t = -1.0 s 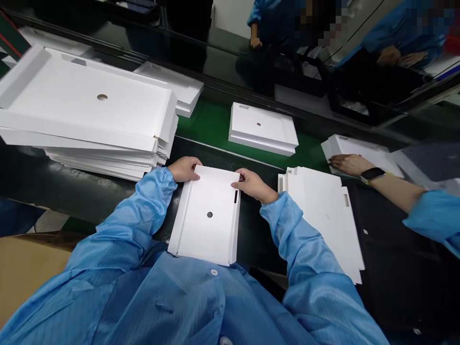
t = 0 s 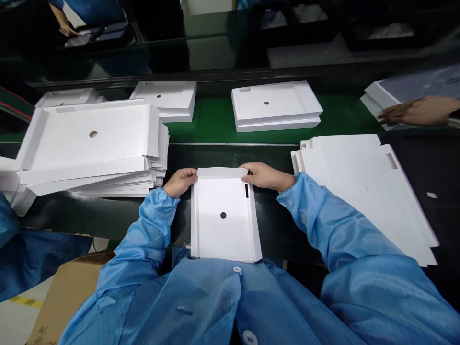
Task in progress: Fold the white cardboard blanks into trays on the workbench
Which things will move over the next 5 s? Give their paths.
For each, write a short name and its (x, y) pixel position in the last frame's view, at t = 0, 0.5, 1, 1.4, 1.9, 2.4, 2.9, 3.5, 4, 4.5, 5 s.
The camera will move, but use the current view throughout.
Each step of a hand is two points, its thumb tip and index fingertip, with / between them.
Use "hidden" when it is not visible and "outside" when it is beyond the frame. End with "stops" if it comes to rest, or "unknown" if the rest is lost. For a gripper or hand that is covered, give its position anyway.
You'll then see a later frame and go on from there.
left hand: (199, 178)/(198, 179) (199, 186)/(208, 180) (211, 199)/(215, 185) (209, 188)/(214, 186) (213, 186)/(215, 171) (213, 183)/(212, 178) (208, 180)/(214, 173) (208, 180)/(211, 174) (204, 182)/(212, 177) (205, 181)/(212, 178) (202, 183)/(206, 183)
right hand: (243, 179)/(236, 174) (241, 184)/(240, 188) (231, 194)/(227, 188) (232, 185)/(228, 188) (227, 184)/(224, 175) (229, 179)/(226, 178) (229, 179)/(229, 178) (231, 178)/(229, 177) (232, 180)/(232, 180) (238, 182)/(237, 182) (240, 181)/(236, 182)

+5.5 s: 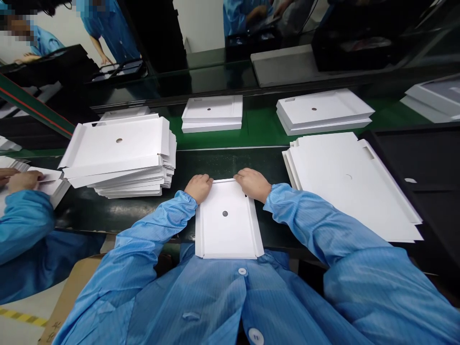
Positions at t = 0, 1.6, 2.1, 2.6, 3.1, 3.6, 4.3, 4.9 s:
white cardboard tray: (225, 214) (134, 116) (121, 141) stops
stack of flat white cardboard blanks: (349, 182) (349, 182) (349, 182) (349, 182) (349, 182) (336, 176) (315, 181) (254, 186)
white cardboard blank with hole: (349, 177) (349, 177) (349, 177) (349, 177) (349, 177) (339, 174) (313, 181) (249, 183)
left hand: (207, 183)/(210, 183) (71, 136)/(75, 136) unknown
right hand: (240, 180)/(237, 181) (260, 170)/(257, 164) (318, 178)/(314, 168) (393, 178)/(416, 170) (400, 235)/(397, 232) (379, 217)/(371, 213) (359, 218)/(357, 216) (285, 177)/(283, 173)

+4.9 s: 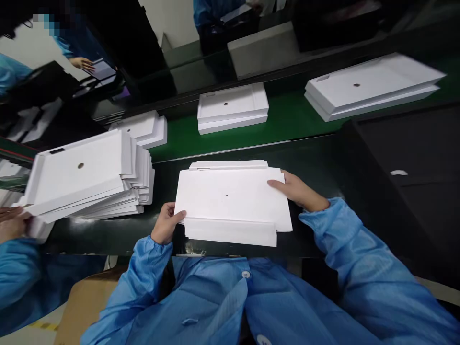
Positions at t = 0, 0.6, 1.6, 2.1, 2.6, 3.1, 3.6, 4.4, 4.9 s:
stack of flat white cardboard blanks: (229, 201) (211, 202) (206, 210) (210, 212) stops
white cardboard blank with hole: (226, 196) (206, 197) (204, 206) (204, 206) (205, 206) (207, 206) (208, 209) (205, 210) (204, 214)
left hand: (186, 210)/(178, 206) (169, 218)/(162, 208) (177, 185)/(176, 179) unknown
right hand: (267, 181)/(266, 175) (244, 177)/(243, 174) (256, 175)/(251, 174) (256, 175)/(251, 173) (254, 173)/(252, 170) (227, 187)/(220, 169) (225, 183)/(220, 182) (215, 187)/(219, 187) (221, 189)/(225, 190)

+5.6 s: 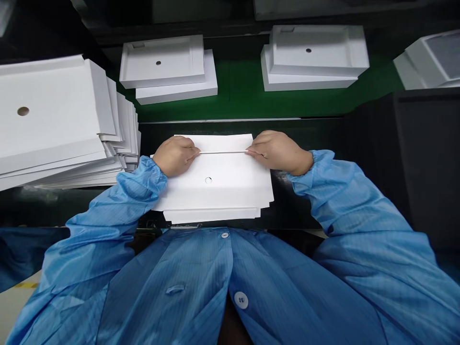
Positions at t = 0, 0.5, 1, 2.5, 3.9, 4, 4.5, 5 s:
white cardboard blank with hole: (208, 180) (212, 186) (211, 183) (215, 177) (219, 176) (218, 174) stops
left hand: (199, 153)/(199, 154) (173, 160)/(176, 153) (171, 154)/(175, 152) (189, 210)/(188, 207) (176, 207)/(186, 206) (176, 206)/(186, 205) (175, 203)/(186, 202) (173, 203)/(184, 202)
right hand: (248, 152)/(247, 156) (250, 158)/(248, 157) (213, 157)/(216, 156) (244, 205)/(245, 210) (189, 210)/(191, 210) (189, 209)/(191, 209) (190, 204)/(190, 207) (214, 202)/(214, 205)

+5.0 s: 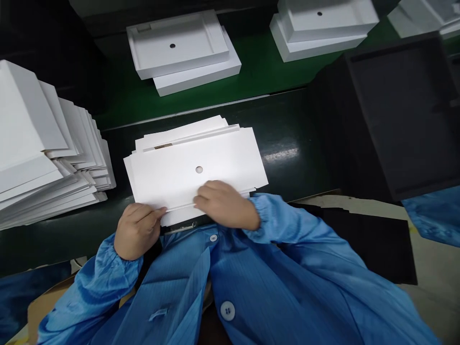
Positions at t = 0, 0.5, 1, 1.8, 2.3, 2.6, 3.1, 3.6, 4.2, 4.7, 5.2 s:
white cardboard blank with hole: (199, 170) (198, 172) (204, 176) (194, 172) (201, 188) (203, 194) (200, 198) (201, 201) (204, 207) (204, 206) (203, 200)
left hand: (156, 214)/(167, 211) (157, 214)/(164, 212) (145, 190)/(132, 171) (148, 131)/(152, 119) (168, 147)/(175, 122) (166, 158)/(170, 132) (161, 158)/(161, 148) (164, 163)/(179, 156) (184, 176)/(185, 165) (184, 169)/(189, 163) (187, 159)/(186, 145)
right hand: (199, 204)/(201, 206) (238, 195)/(236, 198) (244, 213)/(236, 214) (211, 228)/(205, 216) (201, 142)/(192, 116) (206, 151)/(194, 134) (212, 147)/(195, 130) (213, 148)/(208, 154) (210, 164)/(203, 163) (202, 160)/(203, 162) (198, 156)/(193, 144)

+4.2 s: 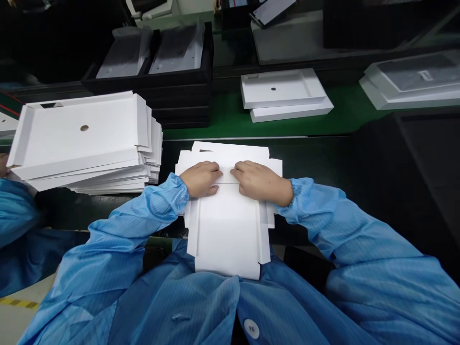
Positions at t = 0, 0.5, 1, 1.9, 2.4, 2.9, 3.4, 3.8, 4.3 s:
white cardboard blank with hole: (228, 218) (228, 218) (228, 212) (228, 206) (230, 206) (231, 209) (232, 209) stops
left hand: (217, 185)/(220, 176) (219, 179)/(224, 175) (223, 172)/(225, 159) (213, 165)/(219, 161) (210, 165)/(216, 157) (212, 171)/(211, 166) (214, 176)/(214, 167) (212, 168)/(214, 166) (213, 172)/(214, 153)
right hand: (243, 181)/(236, 178) (237, 175)/(236, 177) (234, 171)/(232, 160) (237, 166)/(238, 166) (243, 167)/(242, 161) (244, 170)/(253, 169) (245, 169)/(254, 170) (249, 168)/(256, 170) (251, 169)/(261, 171)

